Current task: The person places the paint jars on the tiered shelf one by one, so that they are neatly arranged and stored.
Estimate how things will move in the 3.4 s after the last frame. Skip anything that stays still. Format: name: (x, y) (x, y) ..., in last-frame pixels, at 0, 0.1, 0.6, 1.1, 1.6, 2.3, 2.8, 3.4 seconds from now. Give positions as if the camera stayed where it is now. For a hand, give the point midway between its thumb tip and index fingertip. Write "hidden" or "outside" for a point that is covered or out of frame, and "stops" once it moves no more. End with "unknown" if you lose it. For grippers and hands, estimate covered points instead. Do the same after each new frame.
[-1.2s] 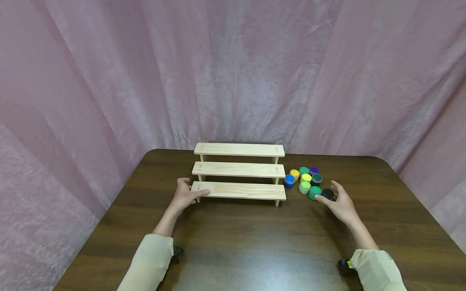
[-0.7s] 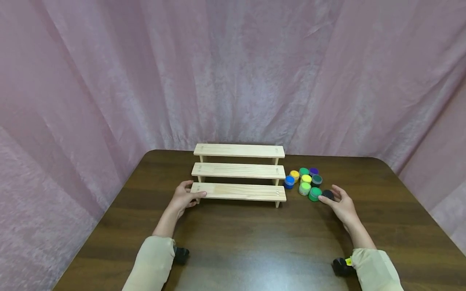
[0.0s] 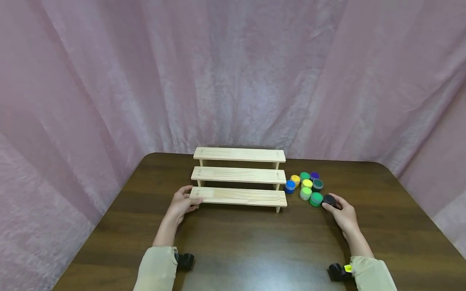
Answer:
black paint jar: (329, 201) (328, 201) (329, 201) (333, 198) (337, 194) (322, 183) (313, 179) (302, 171)
right hand: (323, 198) (323, 198) (323, 198) (326, 194) (330, 190) (316, 178) (308, 174) (296, 167)

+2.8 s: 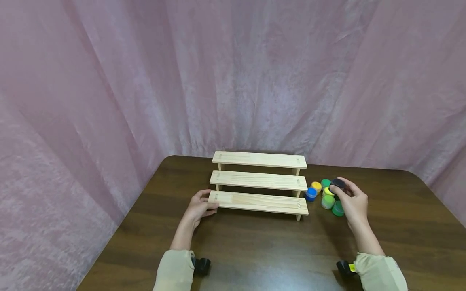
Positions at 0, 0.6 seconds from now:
black paint jar: (337, 186) (325, 177)
right hand: (331, 180) (318, 173)

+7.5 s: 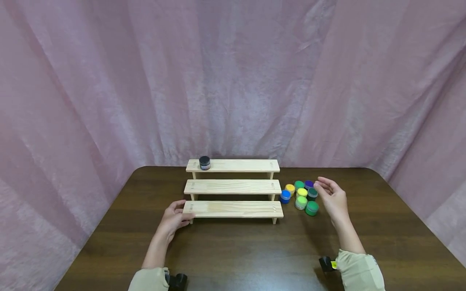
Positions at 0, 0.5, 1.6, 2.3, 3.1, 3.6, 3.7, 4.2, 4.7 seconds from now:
green paint jar: (312, 208) (312, 208) (312, 209) (313, 208) (316, 199) (311, 193) (310, 191) (296, 183) (281, 173)
right hand: (314, 179) (312, 189) (306, 206) (306, 206) (310, 196) (305, 189) (304, 187) (290, 179) (275, 171)

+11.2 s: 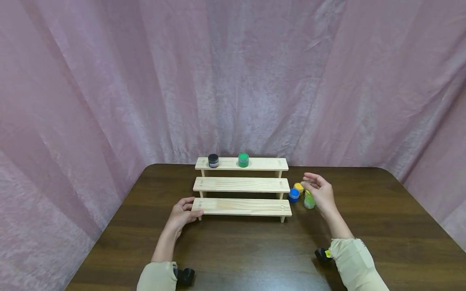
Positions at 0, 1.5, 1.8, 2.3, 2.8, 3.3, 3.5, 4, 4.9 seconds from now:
right hand: (301, 177) (308, 186) (311, 185) (311, 189) (309, 191) (307, 194) (304, 196) (303, 200) (306, 197)

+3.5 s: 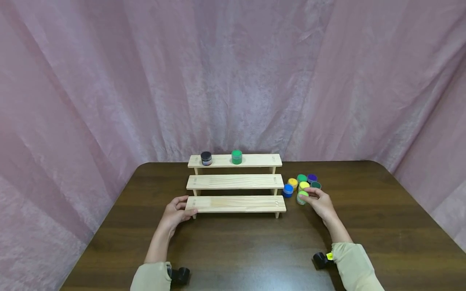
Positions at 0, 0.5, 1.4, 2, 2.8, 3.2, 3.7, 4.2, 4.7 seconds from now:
lime green paint jar: (302, 198) (302, 198) (304, 196) (303, 195) (299, 187) (296, 183) (290, 175) (283, 167) (276, 159)
right hand: (298, 192) (298, 196) (300, 193) (298, 191) (294, 184) (291, 180) (285, 173) (279, 164) (272, 156)

